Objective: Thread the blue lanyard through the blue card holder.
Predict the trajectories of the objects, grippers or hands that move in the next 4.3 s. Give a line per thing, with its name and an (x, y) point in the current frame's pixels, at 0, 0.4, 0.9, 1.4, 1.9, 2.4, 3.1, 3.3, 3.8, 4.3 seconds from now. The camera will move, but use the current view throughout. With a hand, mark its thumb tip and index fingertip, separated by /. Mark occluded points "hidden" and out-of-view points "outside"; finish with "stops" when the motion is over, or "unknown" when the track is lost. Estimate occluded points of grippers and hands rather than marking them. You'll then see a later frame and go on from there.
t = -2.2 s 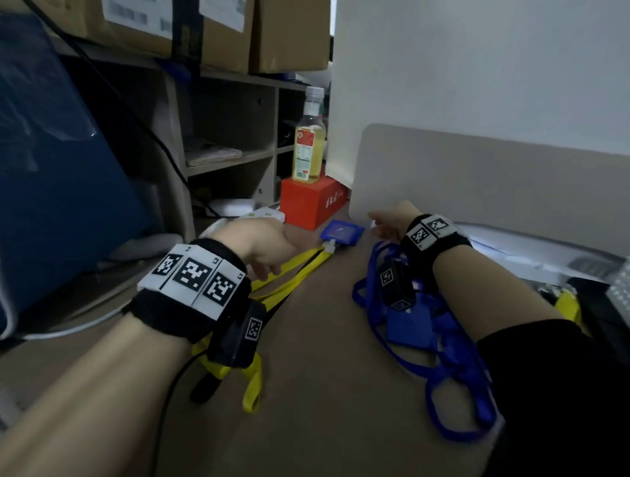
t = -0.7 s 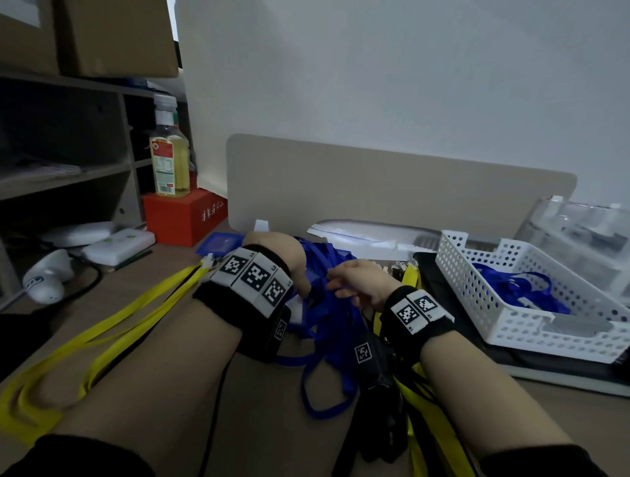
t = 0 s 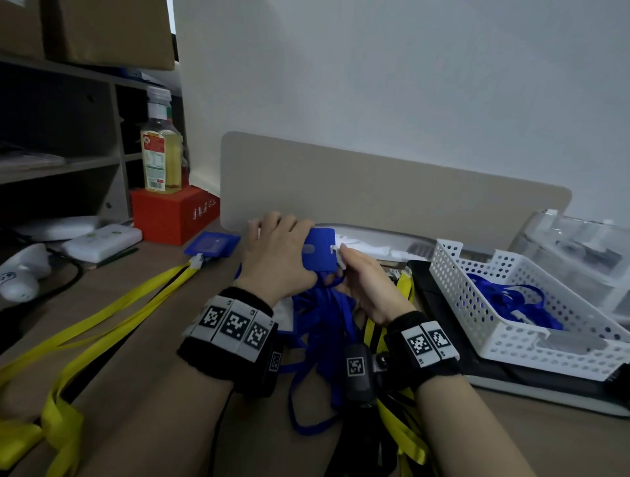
blue card holder: (317, 250) (320, 253) (318, 251) (303, 250) (313, 247) (318, 246) (325, 244) (331, 236) (304, 254) (291, 222)
blue lanyard with white clip: (333, 285) (336, 285) (334, 283) (335, 286) (333, 278) (336, 277) (345, 290) (347, 290) (343, 240) (361, 235)
left hand: (313, 268)/(312, 226) (323, 274)/(320, 228) (321, 270)/(321, 224) (302, 271)/(313, 222) (296, 253)/(312, 221) (301, 248)/(323, 215) (293, 252)/(329, 216) (304, 247)/(335, 207) (315, 246)/(335, 255) (298, 210)/(326, 214)
right hand: (341, 245)/(326, 262) (348, 243)/(348, 259) (342, 242)/(347, 260) (336, 247)/(338, 267) (335, 244)/(338, 272) (340, 231)/(347, 262) (349, 238)/(343, 241) (352, 244)/(349, 242) (381, 221)/(377, 212) (401, 244)/(414, 232)

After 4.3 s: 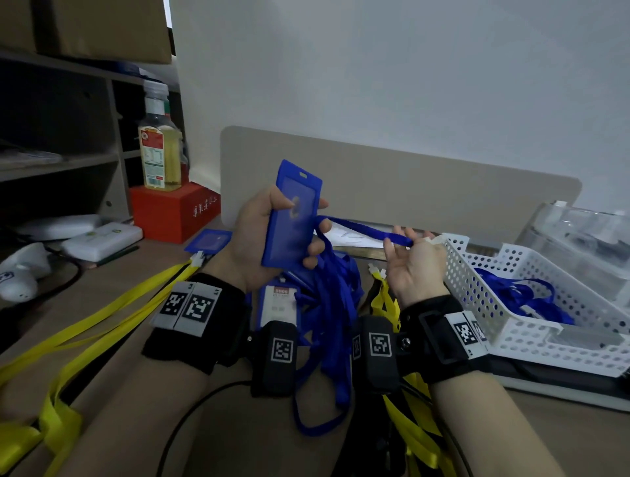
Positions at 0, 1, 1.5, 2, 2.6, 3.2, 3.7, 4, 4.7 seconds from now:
blue card holder: (292, 216) (277, 201) (359, 228) (369, 238) (355, 235) (345, 237) (347, 252) (341, 267) (336, 268)
blue lanyard with white clip: (364, 230) (322, 216) (476, 227) (498, 287) (526, 296) stops
yellow lanyard with white clip: hidden hidden hidden hidden hidden hidden (391, 275) (391, 285) (380, 299)
left hand: (299, 204)/(328, 208) (285, 186)/(298, 191) (375, 208)/(384, 219) (383, 221)/(390, 233) (376, 243)/(356, 236) (364, 252)/(344, 228) (362, 208)/(351, 235) (344, 237)/(350, 260) (355, 224)/(362, 230)
right hand: (406, 239)/(419, 226) (336, 241)/(345, 248) (492, 214)/(498, 224) (496, 249)/(507, 246) (372, 261)/(373, 265) (370, 268)/(385, 267) (385, 231)/(383, 230) (382, 236)/(371, 233) (356, 231)/(356, 243)

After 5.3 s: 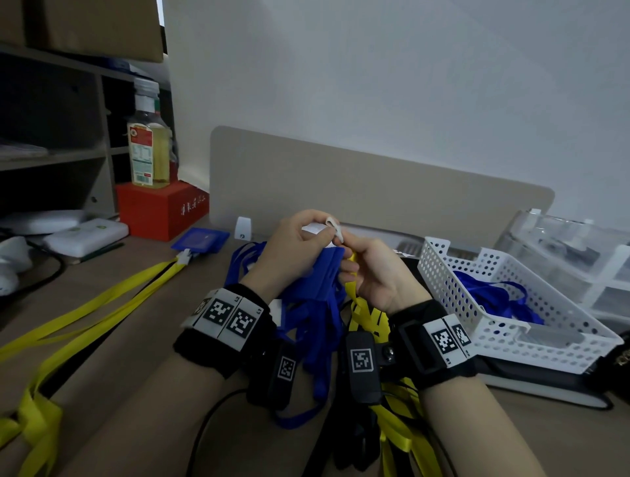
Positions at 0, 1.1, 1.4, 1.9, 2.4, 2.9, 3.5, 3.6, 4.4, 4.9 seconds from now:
blue card holder: (318, 273) (315, 268) (313, 268) (308, 280) (306, 284) (304, 276) (299, 274) (299, 273) (299, 275) (288, 263)
yellow lanyard with white clip: (357, 303) (353, 306) (355, 308) (357, 311) (355, 314) (351, 313) (348, 315) (348, 314) (344, 318) (341, 316)
left hand: (333, 229)/(341, 228) (324, 221)/(325, 249) (324, 218)/(324, 249) (319, 225)/(312, 252) (319, 229)/(308, 252) (323, 231)/(318, 252) (321, 236)/(309, 250) (322, 237)/(310, 252) (322, 235)/(316, 256) (283, 206)/(281, 225)
right hand: (340, 233)/(337, 242) (340, 229)/(322, 231) (323, 234)/(320, 230) (323, 234)/(314, 234) (328, 238)/(329, 240) (335, 232)/(333, 230) (335, 241)/(335, 242) (336, 243)/(338, 244) (342, 241)/(345, 244) (320, 249)/(320, 251)

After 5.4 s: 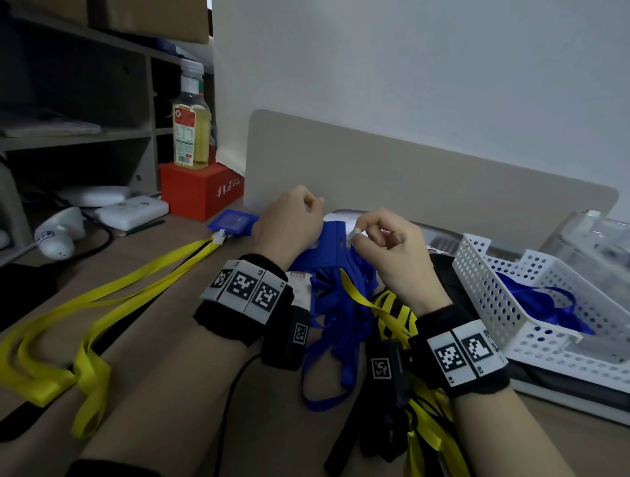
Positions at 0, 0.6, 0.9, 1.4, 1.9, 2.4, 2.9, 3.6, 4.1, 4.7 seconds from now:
blue card holder: (323, 248) (320, 251) (323, 247) (319, 245) (325, 246) (323, 242) (328, 251) (339, 226) (403, 191) (409, 205)
yellow lanyard with white clip: (370, 305) (369, 306) (370, 307) (370, 307) (372, 306) (370, 304) (371, 304) (371, 303) (374, 306) (337, 302)
left hand: (322, 192)/(318, 207) (317, 198)/(315, 210) (320, 199)/(320, 211) (317, 194)/(312, 202) (331, 192)/(316, 198) (333, 202)/(324, 227) (349, 226)/(339, 218) (323, 180)/(322, 161) (377, 226)/(367, 259) (341, 234)/(349, 252)
right hand: (356, 233)/(356, 238) (350, 238)/(351, 241) (350, 233)/(353, 235) (345, 236)/(343, 239) (349, 229)/(355, 245) (351, 228)/(341, 224) (352, 237)/(340, 228) (362, 230)/(357, 239) (387, 218)/(392, 217) (394, 226)/(398, 227)

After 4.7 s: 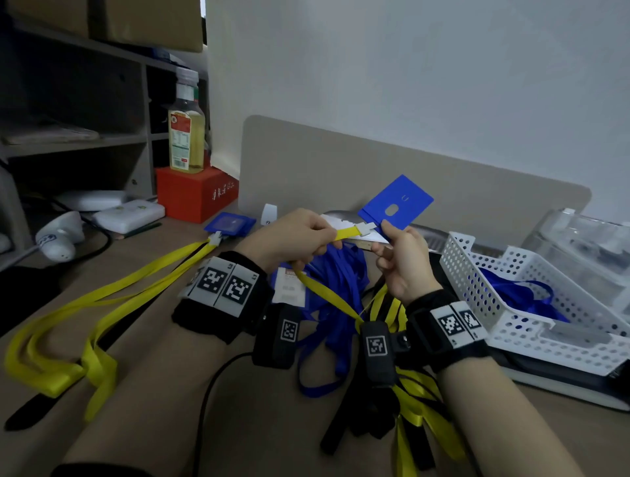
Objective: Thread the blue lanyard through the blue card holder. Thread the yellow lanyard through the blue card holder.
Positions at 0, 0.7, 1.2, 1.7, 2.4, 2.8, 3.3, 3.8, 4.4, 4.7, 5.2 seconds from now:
blue card holder: (396, 206) (263, 192) (225, 216) (222, 221) (231, 222) stops
yellow lanyard with white clip: (330, 295) (152, 281) (94, 294) (99, 297) (148, 270) (118, 285) stops
left hand: (332, 233)/(340, 250) (156, 246)/(148, 270) (54, 301)/(49, 319) (54, 305)/(53, 305) (139, 278)/(142, 280) (212, 261)/(212, 267) (332, 263)/(328, 276) (392, 310)/(373, 312) (311, 269)/(310, 275) (298, 277)/(286, 270) (295, 273)/(279, 253)
right hand: (382, 225)/(386, 226) (259, 206)/(260, 206) (219, 224)/(223, 224) (220, 222)/(230, 225) (247, 221)/(250, 222) (276, 224)/(280, 225) (363, 255)/(362, 255) (391, 303)/(392, 291) (336, 268)/(326, 261) (303, 274)/(298, 264) (305, 268)/(305, 258)

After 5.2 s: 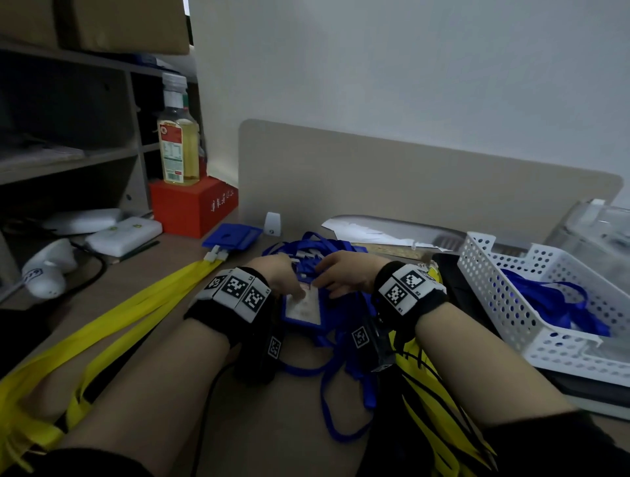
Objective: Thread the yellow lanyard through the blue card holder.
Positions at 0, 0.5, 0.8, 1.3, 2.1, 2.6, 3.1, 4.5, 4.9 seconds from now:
blue card holder with printed card: (304, 305) (290, 305) (282, 277) (325, 259) (349, 288) (344, 291) (348, 289) (355, 296) (357, 306)
blue lanyard with white clip: hidden hidden (332, 302) (346, 310) (367, 324) (370, 319) (373, 318) (394, 250) (392, 252)
left hand: (303, 292)/(284, 269) (291, 282)/(281, 272) (297, 244)/(294, 255) (324, 231)/(333, 231) (359, 241)/(345, 267) (359, 236)/(340, 248) (360, 230)/(341, 249) (369, 258)/(377, 249) (374, 267)/(376, 285)
right hand: (314, 285)/(313, 272) (314, 271)/(306, 267) (323, 266)/(296, 247) (357, 221)/(333, 223) (387, 246)/(394, 266) (377, 251)/(390, 284) (377, 248)/(385, 276) (449, 218)/(432, 215) (447, 218)/(430, 217)

